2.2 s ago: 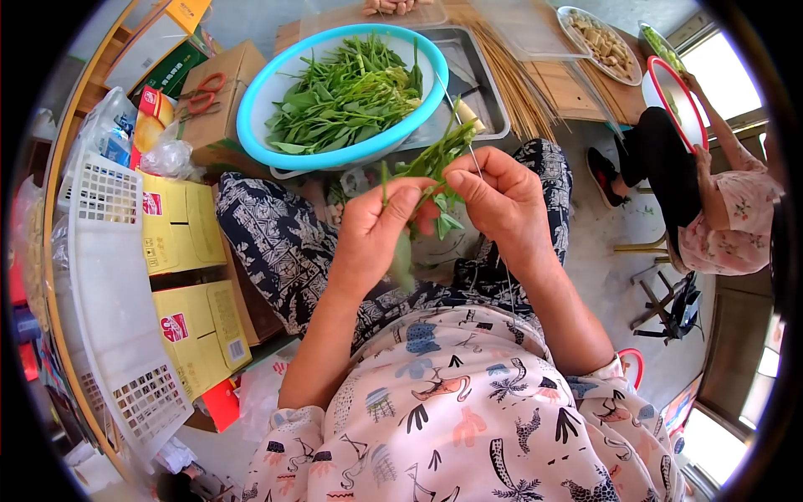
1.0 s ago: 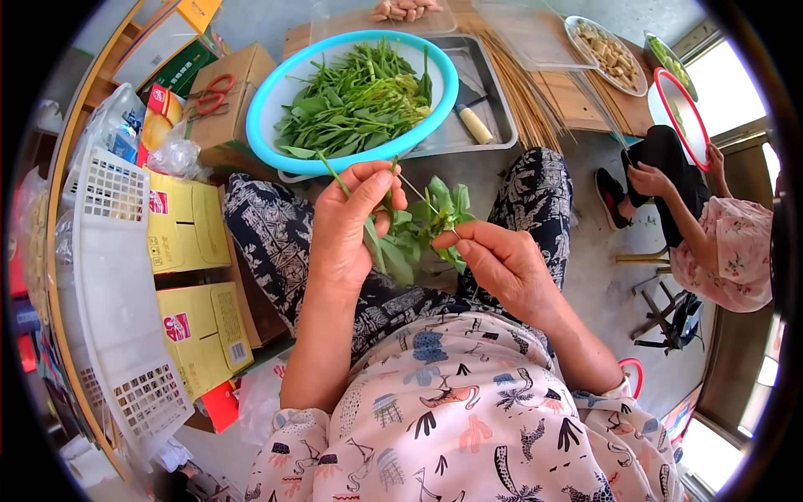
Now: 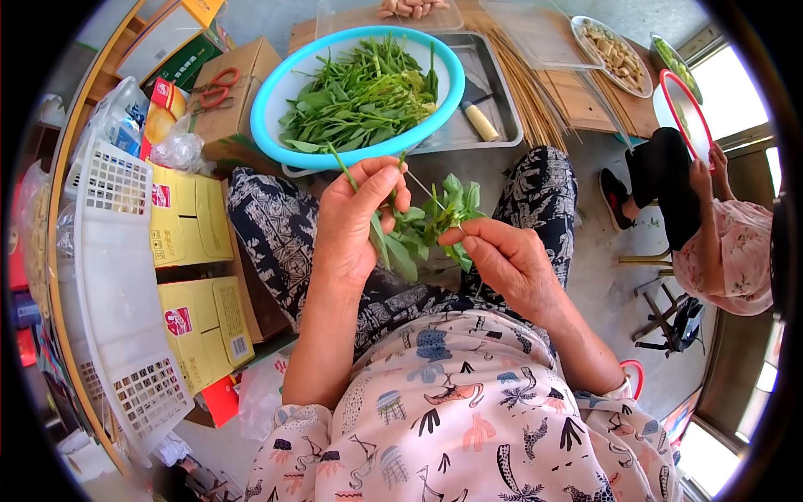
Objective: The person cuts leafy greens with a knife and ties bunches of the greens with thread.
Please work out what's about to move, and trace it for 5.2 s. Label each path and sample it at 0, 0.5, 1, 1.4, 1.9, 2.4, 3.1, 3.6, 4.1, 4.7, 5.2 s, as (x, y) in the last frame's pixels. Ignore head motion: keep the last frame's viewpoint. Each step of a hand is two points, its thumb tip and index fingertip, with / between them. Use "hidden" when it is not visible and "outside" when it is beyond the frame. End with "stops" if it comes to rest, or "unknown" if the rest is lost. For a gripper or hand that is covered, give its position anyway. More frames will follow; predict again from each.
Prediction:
thin metal skewer: (467, 235) (467, 236) (472, 235) (472, 234) (478, 244) (489, 204) (488, 222) (477, 234) stops
bunch of leafy greens: (448, 215) (447, 215) (445, 218) (444, 222) (442, 236) (468, 154) (472, 190) (454, 221) stops
few leafy green sprigs: (391, 245) (390, 246) (386, 252) (381, 252) (394, 264) (428, 209) (398, 235) (394, 237) stops
left hand: (393, 169)/(399, 167) (392, 171)/(397, 170) (394, 175)/(401, 177) (395, 180)/(403, 181) (427, 207)/(430, 203) (443, 209)/(433, 199) (407, 169)/(411, 163) (400, 164)/(407, 157) unknown
right hand: (473, 245)/(456, 244) (474, 242)/(457, 244) (477, 243)/(459, 249) (475, 243)/(456, 251) (467, 233)/(443, 250) (456, 194)/(452, 186) (486, 217)/(463, 218) (483, 242)/(464, 241) unknown

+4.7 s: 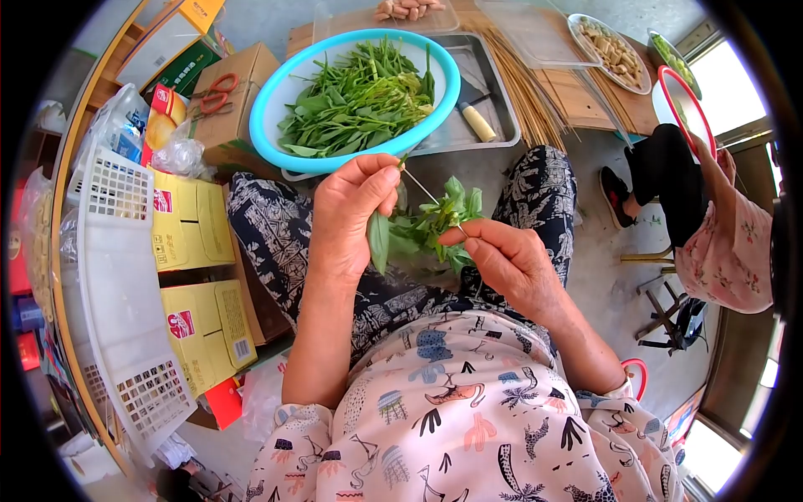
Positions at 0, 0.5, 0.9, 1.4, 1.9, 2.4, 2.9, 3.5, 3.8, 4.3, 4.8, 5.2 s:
thin metal skewer: (469, 238) (472, 238) (473, 238) (470, 239) (431, 232) (364, 218) (351, 215) (430, 217) (493, 208) (511, 204) stops
bunch of leafy greens: (448, 220) (448, 221) (451, 221) (448, 218) (406, 212) (333, 217) (320, 218) (385, 218) (461, 174) (474, 185) stops
few leafy green sprigs: (380, 238) (384, 242) (387, 240) (382, 239) (344, 235) (306, 234) hidden hidden hidden hidden hidden hidden
handful of leafy green stalks: hidden hidden hidden hidden hidden hidden hidden hidden hidden (344, 102) (326, 94) (289, 36)
left hand: (395, 171)/(398, 162) (402, 181)/(407, 172) (398, 178)/(402, 167) (391, 173)/(397, 166) (348, 172)/(355, 162) (314, 188)/(321, 180) (313, 194)/(321, 183) (377, 191)/(382, 189) (328, 109)/(332, 108) (347, 86)/(339, 72) (315, 71)/(314, 71) outside
right hand: (474, 246)/(456, 245) (476, 247)/(457, 250) (478, 245)/(457, 248) (475, 247)/(453, 248) (435, 241)/(416, 243) (358, 216)/(345, 230) (338, 204)/(327, 226) (415, 205)/(398, 226) (486, 199)/(466, 218) (510, 199)/(489, 213) (506, 199)/(485, 211) unknown

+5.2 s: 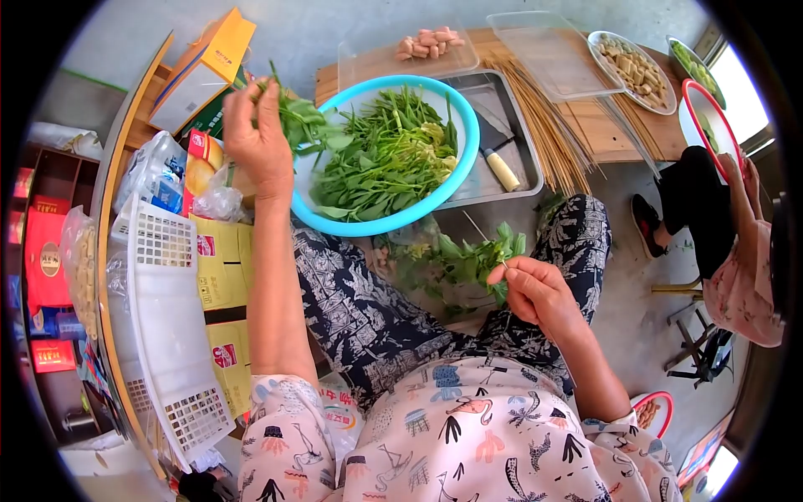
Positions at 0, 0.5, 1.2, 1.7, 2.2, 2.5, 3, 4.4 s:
thin metal skewer: (518, 275) (523, 276) (531, 258) (500, 253) (534, 234) (549, 224) (502, 244) hidden
bunch of leafy greens: (484, 259) (487, 262) (492, 232) (464, 205) (513, 201) (513, 207) (471, 206) hidden
handful of leafy green stalks: (301, 123) (337, 170) (358, 268) (446, 299) (414, 280) (339, 284) (450, 299) (422, 301)
left hand: (272, 84)/(269, 82) (313, 100)/(317, 101) (334, 159)/(347, 150) (449, 236)/(457, 234) (349, 235)/(367, 232) (292, 235)/(298, 226) (468, 247)/(460, 235) (413, 221)/(419, 213)

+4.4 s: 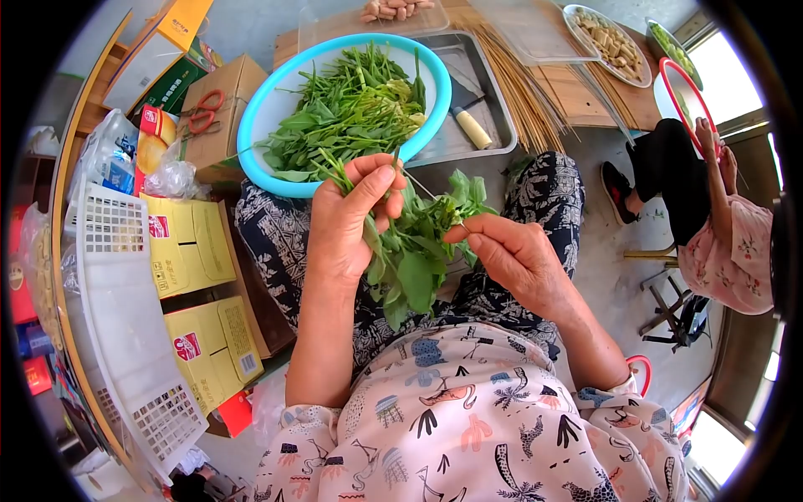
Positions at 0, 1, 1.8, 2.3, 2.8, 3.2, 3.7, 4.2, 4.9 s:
thin metal skewer: hidden (479, 235) (487, 238) (487, 241) (492, 244) (494, 230) (495, 211) (518, 201) (500, 198)
bunch of leafy greens: hidden (457, 213) (462, 216) (462, 220) (466, 223) (467, 220) (474, 161) (472, 174) (466, 173)
handful of leafy green stalks: (399, 261) (394, 268) (398, 273) (396, 274) (389, 274) (404, 267) (418, 286) (417, 255) (425, 271)
left hand: (386, 169)/(392, 161) (390, 173)/(397, 169) (406, 187)/(414, 182) (395, 182)/(404, 176) (406, 190)/(411, 187) (441, 204)/(438, 192) (466, 213)/(453, 202) (420, 194)/(427, 186) (439, 195)/(438, 185)

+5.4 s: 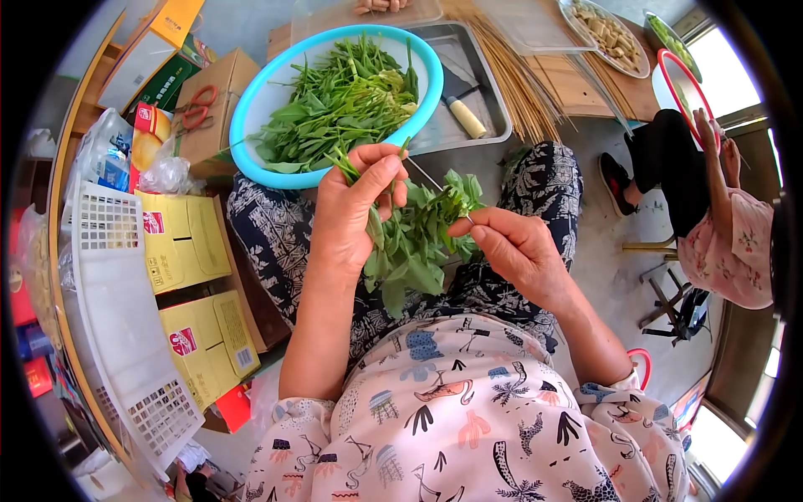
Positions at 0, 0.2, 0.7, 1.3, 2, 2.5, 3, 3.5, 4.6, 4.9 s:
thin metal skewer: (476, 227) (476, 227) (475, 227) (476, 229) (478, 230) (486, 237) (470, 226) (473, 228) (466, 227) (460, 218)
bunch of leafy greens: (449, 205) (459, 200) (456, 200) (455, 201) (453, 205) (456, 206) (433, 198) (437, 207) (428, 221) (416, 209)
left hand: (396, 160)/(399, 154) (393, 160)/(397, 155) (392, 160)/(398, 155) (393, 163)/(399, 160) (397, 172)/(399, 169) (418, 187)/(421, 185) (397, 182)/(396, 178) (399, 189)/(397, 187) (413, 199)/(413, 191) (396, 188)/(399, 185)
right hand: (479, 233)/(462, 237) (479, 231)/(462, 236) (477, 232)/(462, 237) (478, 234)/(463, 238) (480, 234)/(462, 246) (478, 228)/(456, 248) (527, 215)/(506, 183) outside/(525, 482) outside/(529, 498) (476, 257)/(469, 205)

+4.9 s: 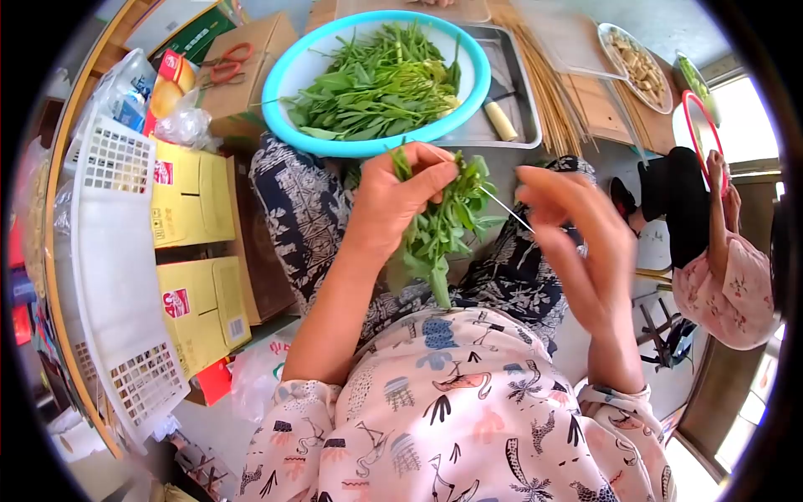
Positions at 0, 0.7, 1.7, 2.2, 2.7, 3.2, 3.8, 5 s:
thin metal skewer: (508, 208) (550, 183) (581, 179) (551, 175) (507, 206) (497, 207) (496, 206) (510, 211)
bunch of leafy greens: (468, 193) (535, 135) (568, 138) (513, 144) (484, 188) (483, 186) (484, 185) (490, 187)
handful of leafy green stalks: (430, 242) (479, 212) (509, 190) (446, 239) (434, 235) (433, 231) (433, 231) (436, 241)
left hand: (453, 169)/(453, 168) (500, 162)/(489, 159) (529, 142)/(528, 135) (471, 154)/(469, 151) (439, 138)/(438, 136) (428, 132)/(432, 132) (427, 133)/(431, 133) (459, 164)/(459, 160)
right hand: (540, 241)/(541, 193) (534, 178)/(525, 174) (566, 160)/(558, 160) (548, 165)/(525, 163) (517, 223)/(497, 223) (510, 226)/(493, 226) (510, 225)/(493, 226) (517, 218)/(495, 226)

